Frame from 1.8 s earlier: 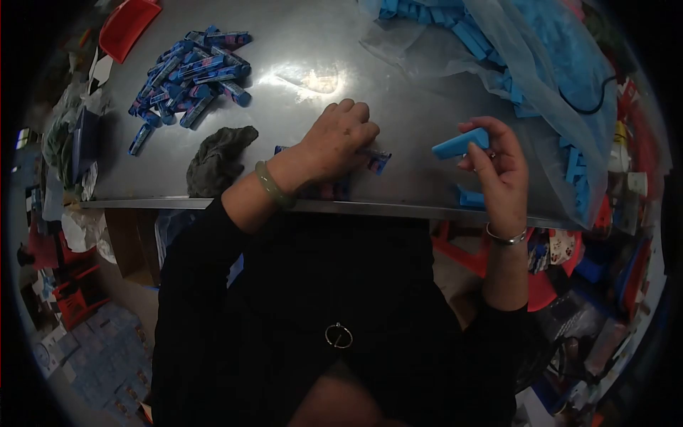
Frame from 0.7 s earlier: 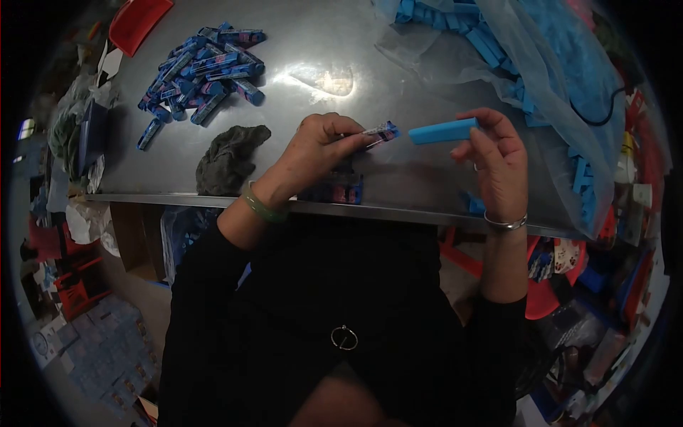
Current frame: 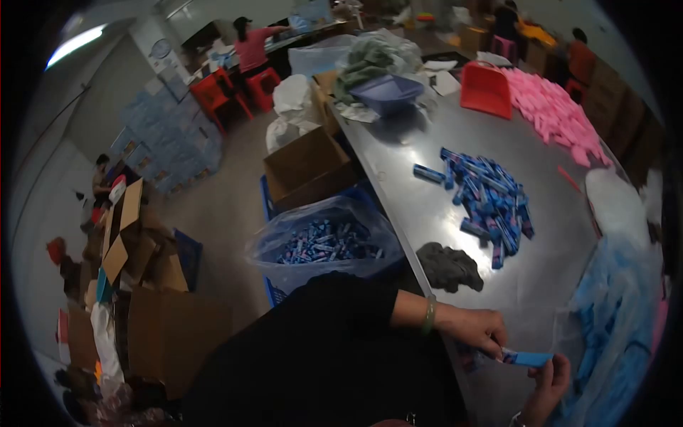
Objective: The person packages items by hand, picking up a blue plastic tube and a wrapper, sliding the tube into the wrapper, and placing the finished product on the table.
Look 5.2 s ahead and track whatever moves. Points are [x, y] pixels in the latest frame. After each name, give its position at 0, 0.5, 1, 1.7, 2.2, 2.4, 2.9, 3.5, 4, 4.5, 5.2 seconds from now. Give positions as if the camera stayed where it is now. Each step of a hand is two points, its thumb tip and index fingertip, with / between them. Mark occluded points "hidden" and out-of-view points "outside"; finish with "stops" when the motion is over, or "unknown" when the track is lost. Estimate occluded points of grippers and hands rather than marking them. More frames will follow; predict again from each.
blue plastic tube: [533, 360] [522, 333] [514, 335] [509, 355] [509, 362] [509, 362] [538, 243] hidden hidden hidden hidden
printed blue wrapper: [509, 357] [497, 338] [506, 336] [507, 356] [508, 362] [508, 362] [536, 244] hidden hidden hidden hidden
blue plastic tube: hidden hidden hidden hidden hidden hidden hidden hidden [548, 407] [519, 374] [524, 356]
left hand: [496, 357]/[494, 353] [487, 344]/[493, 340] [499, 338]/[501, 342] [510, 352]/[513, 359] [508, 359]/[511, 366] [508, 360]/[510, 367] [534, 252]/[535, 246] [488, 335]/[501, 330] [474, 346]/[483, 343] [479, 343]/[482, 340] [487, 340]/[494, 339]
right hand: [549, 352]/[553, 344] [533, 297]/[538, 285] [524, 336]/[529, 329] [480, 364]/[535, 346] [482, 369]/[533, 359] [482, 370]/[532, 358] [542, 415]/[561, 415] outside [547, 409]/[564, 404] [519, 378]/[529, 371] [541, 359]/[538, 351]

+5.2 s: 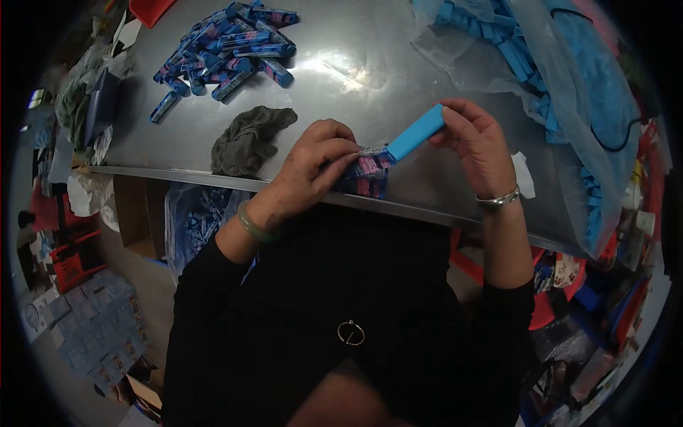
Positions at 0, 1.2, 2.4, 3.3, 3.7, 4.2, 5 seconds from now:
blue plastic tube: [415, 132] [386, 145] [210, 18] [175, 118] stops
printed blue wrapper: [371, 157] [384, 149] [220, 14] hidden hidden hidden hidden
blue plastic tube: hidden hidden hidden hidden [561, 152] [413, 130] [376, 157]
printed blue wrapper: hidden hidden hidden hidden [362, 152] [367, 151] [374, 160]
left hand: [351, 161]/[357, 153] [381, 159]/[392, 153] [222, 22]/[218, 4] [348, 166]/[347, 156] [345, 156]/[347, 152] [345, 161]/[349, 154] [373, 152]/[389, 152]
right hand: [449, 111]/[435, 103] [394, 165]/[409, 122] [548, 197]/[560, 193] [587, 198]/[593, 184] [575, 173]/[581, 161] [453, 107]/[435, 97] [368, 194]/[393, 122]

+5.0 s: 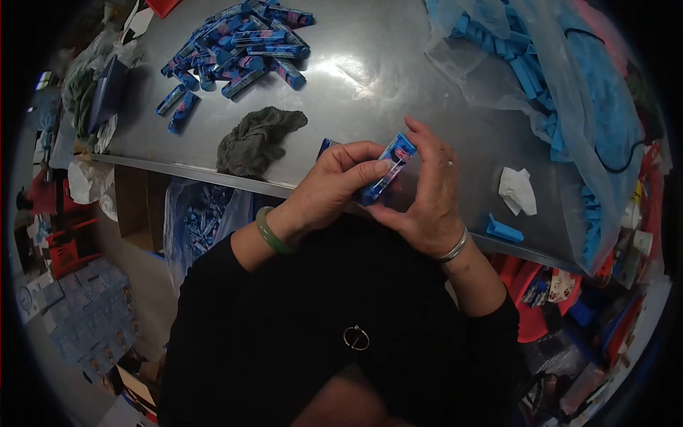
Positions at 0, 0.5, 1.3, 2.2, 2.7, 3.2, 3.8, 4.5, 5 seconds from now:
blue plastic tube: hidden hidden hidden [509, 156] [429, 136] [423, 141] [381, 177] [385, 179] [248, 17]
printed blue wrapper: hidden hidden hidden [376, 161] [379, 162] [382, 161] [379, 179] [384, 181] [248, 17]
left hand: [385, 163]/[400, 164] [388, 163]/[406, 168] [344, 179]/[359, 154] [349, 163]/[350, 157] [350, 167]/[353, 165] [355, 168]/[360, 161] [381, 160]/[401, 162] [384, 162]/[409, 176] [253, 31]/[255, 11]
right hand: [376, 204]/[407, 135] [382, 205]/[419, 136] [584, 202]/[586, 191] [539, 160]/[540, 140] [468, 116]/[456, 113] [443, 132]/[445, 117] [379, 205]/[400, 138] [380, 215]/[412, 142] [583, 216]/[585, 210]

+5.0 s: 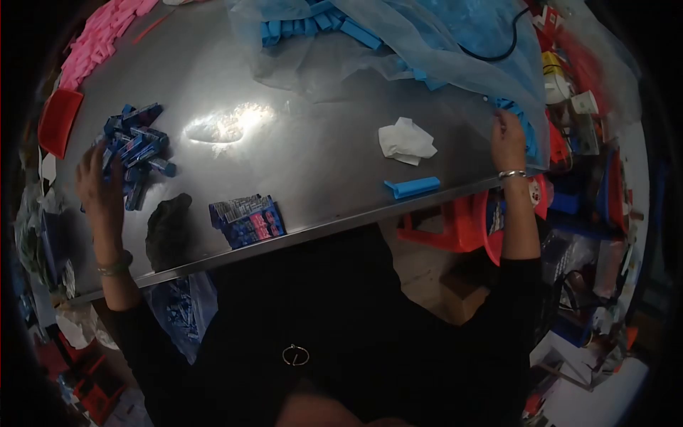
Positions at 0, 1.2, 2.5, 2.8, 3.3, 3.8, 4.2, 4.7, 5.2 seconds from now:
blue plastic tube: hidden [459, 117] [262, 157] [265, 152] [265, 160] [257, 171] [248, 184] [251, 205] [250, 210]
printed blue wrapper: hidden [246, 196] [237, 197] [243, 192] [245, 196] [250, 195] [250, 201] [251, 208] [250, 212]
left hand: [112, 157]/[105, 141] [231, 209]/[231, 202] [228, 207]/[227, 204] [231, 210]/[232, 207] [236, 215]/[239, 210] [245, 213]/[244, 201] [247, 208]/[256, 196] [245, 202]/[259, 191] [236, 206]/[264, 191]
right hand: [497, 120]/[497, 113] [451, 132]/[457, 109] [287, 135]/[277, 119] [288, 144]/[279, 121] [287, 131]/[278, 121] [262, 159]/[266, 140] [256, 170]/[255, 153] [266, 234]/[242, 169] [269, 235]/[245, 168]

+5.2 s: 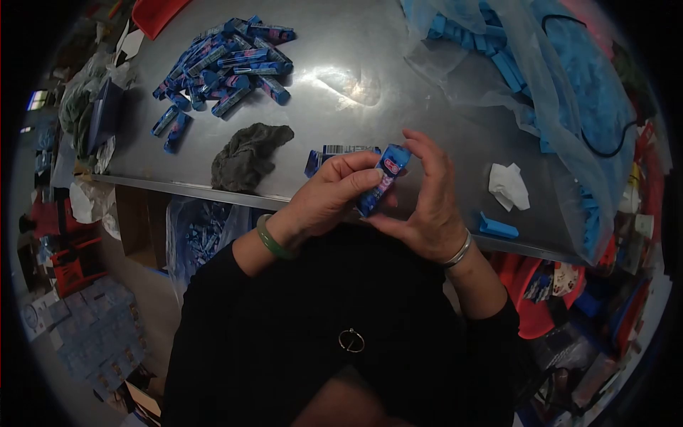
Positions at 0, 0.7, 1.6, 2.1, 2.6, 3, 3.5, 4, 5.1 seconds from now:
blue plastic tube: [382, 179] [364, 118] hidden hidden hidden hidden hidden hidden hidden
printed blue wrapper: [381, 181] [362, 120] hidden hidden hidden hidden hidden hidden hidden
blue plastic tube: hidden hidden hidden hidden [545, 161] [548, 174] [541, 172] [458, 152] [420, 134]
printed blue wrapper: hidden hidden hidden hidden [373, 160] [377, 157] [379, 154] [361, 145] [374, 159]
left hand: [377, 169]/[400, 169] [356, 124]/[365, 120] [357, 190]/[366, 168] [356, 189]/[358, 168] [352, 164]/[348, 144] [352, 161]/[350, 147] [354, 155]/[347, 148] [348, 151]/[345, 150] [361, 169]/[366, 167]
right hand: [378, 211]/[409, 141] [436, 200]/[486, 147] [549, 161]/[556, 149] [540, 159]/[550, 149] [544, 167]/[550, 149] [541, 178]/[547, 161] [530, 170]/[539, 148] [468, 147]/[472, 126] [454, 109]/[446, 98]

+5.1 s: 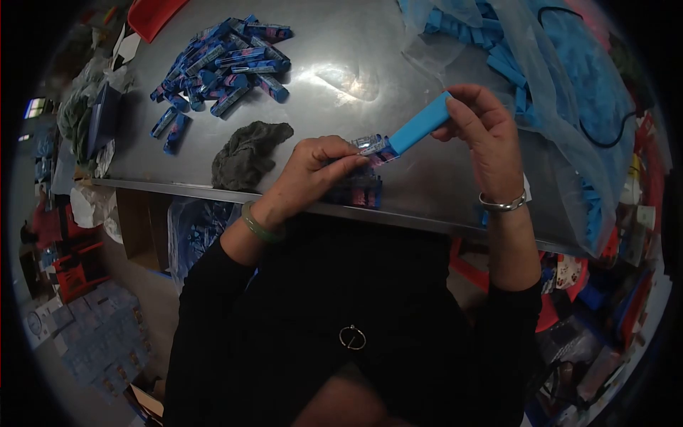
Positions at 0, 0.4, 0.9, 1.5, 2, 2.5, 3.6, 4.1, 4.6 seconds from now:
blue plastic tube: [419, 124] [417, 126] [376, 162] [376, 172] [382, 168] [183, 33] [149, 125] stops
printed blue wrapper: [375, 152] [380, 149] [373, 167] [375, 174] [380, 171] [183, 33] [149, 125] stops
blue plastic tube: hidden hidden hidden hidden hidden hidden hidden [553, 177] [429, 121]
printed blue wrapper: hidden hidden hidden hidden hidden hidden [360, 147] [363, 144] [367, 132]
left hand: [362, 164]/[366, 162] [365, 163]/[371, 160] [378, 158]/[391, 153] [373, 153]/[398, 158] [383, 156]/[403, 158] [192, 38]/[183, 29] [333, 154]/[330, 137] [355, 153]/[346, 143] [352, 140]/[352, 133]
right hand: [453, 101]/[445, 91] [441, 110]/[437, 96] [384, 180]/[395, 140] [372, 204]/[389, 139] [378, 215]/[414, 141] [416, 218]/[447, 166] [580, 200]/[585, 187] [569, 188]/[579, 177] [459, 114]/[453, 101]

